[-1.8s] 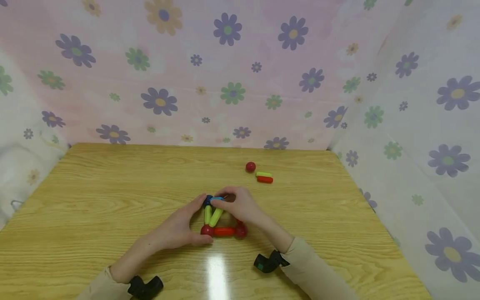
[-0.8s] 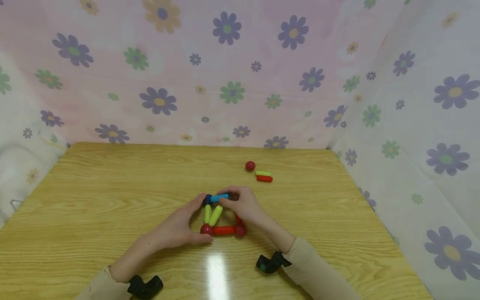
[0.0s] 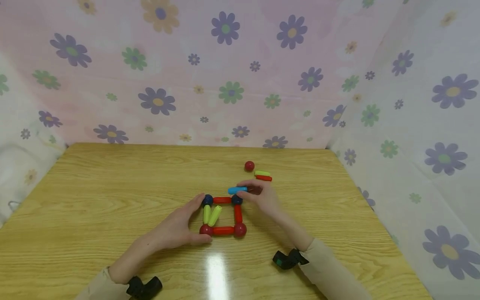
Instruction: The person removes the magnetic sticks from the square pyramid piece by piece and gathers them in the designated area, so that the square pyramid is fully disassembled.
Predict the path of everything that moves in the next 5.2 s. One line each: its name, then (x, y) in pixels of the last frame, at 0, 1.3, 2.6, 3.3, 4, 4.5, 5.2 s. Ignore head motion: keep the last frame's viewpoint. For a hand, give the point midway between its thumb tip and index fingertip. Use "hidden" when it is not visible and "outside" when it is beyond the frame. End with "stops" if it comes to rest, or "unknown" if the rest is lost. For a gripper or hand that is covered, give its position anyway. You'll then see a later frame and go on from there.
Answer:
light blue magnetic stick: (238, 190) (268, 182) stops
right hand: (241, 190) (275, 183) (274, 184) (276, 180) (225, 198) (216, 215) (214, 223)

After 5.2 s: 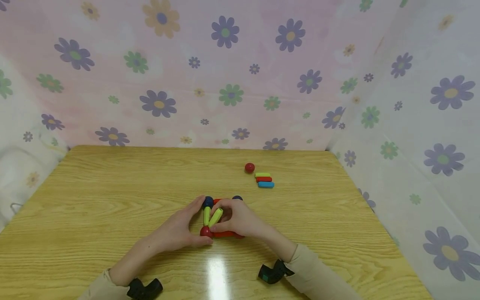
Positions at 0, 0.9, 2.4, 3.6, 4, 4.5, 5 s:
yellow-green magnetic stick: (216, 217) (218, 219) (251, 185) (274, 186) (271, 189) stops
right hand: (214, 224) (216, 227) (249, 187) (279, 186) (278, 189) stops

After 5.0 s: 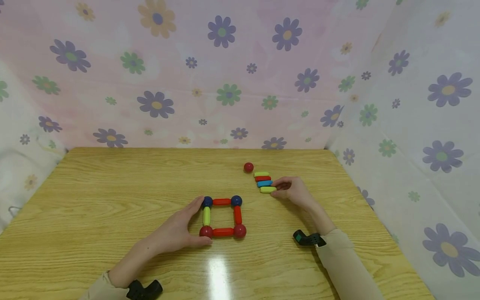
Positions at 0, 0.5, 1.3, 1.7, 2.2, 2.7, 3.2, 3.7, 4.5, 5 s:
dark blue magnetic ball: (236, 201) (236, 201) (236, 201) (236, 201) (236, 202) (237, 202) (237, 201) (237, 200) (238, 182) (230, 170)
right hand: (276, 190) (276, 189) (250, 194) (239, 201) (239, 202) (238, 204) (234, 204) (235, 203) (236, 182) (231, 170)

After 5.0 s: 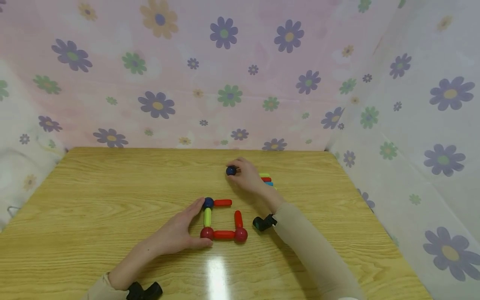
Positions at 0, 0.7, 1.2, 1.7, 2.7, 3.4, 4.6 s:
red magnetic stick: (239, 219) (239, 219) (239, 219) (239, 219) (239, 219) (244, 219) (252, 222)
right hand: (231, 171) (228, 171) (228, 172) (232, 171) (242, 217) (242, 222) (249, 230)

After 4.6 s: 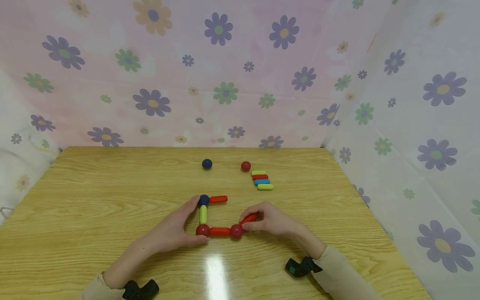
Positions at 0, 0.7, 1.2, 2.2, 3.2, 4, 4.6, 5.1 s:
red magnetic stick: (249, 219) (252, 214) (263, 197) (268, 193) stops
right hand: (246, 227) (247, 220) (262, 198) (273, 194) (275, 192) (275, 190) (238, 226) (233, 234)

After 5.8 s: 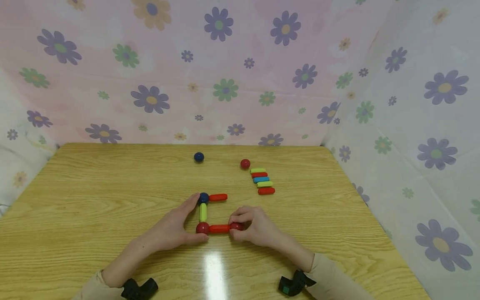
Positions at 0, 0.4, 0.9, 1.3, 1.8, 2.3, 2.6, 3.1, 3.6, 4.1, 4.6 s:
red magnetic ball: (235, 227) (241, 225) (237, 217) (240, 203) (223, 167) (219, 165) stops
right hand: (234, 232) (234, 231) (235, 219) (239, 204) (224, 167) (220, 163) (220, 163) (221, 163) (226, 162) (229, 181) (223, 192)

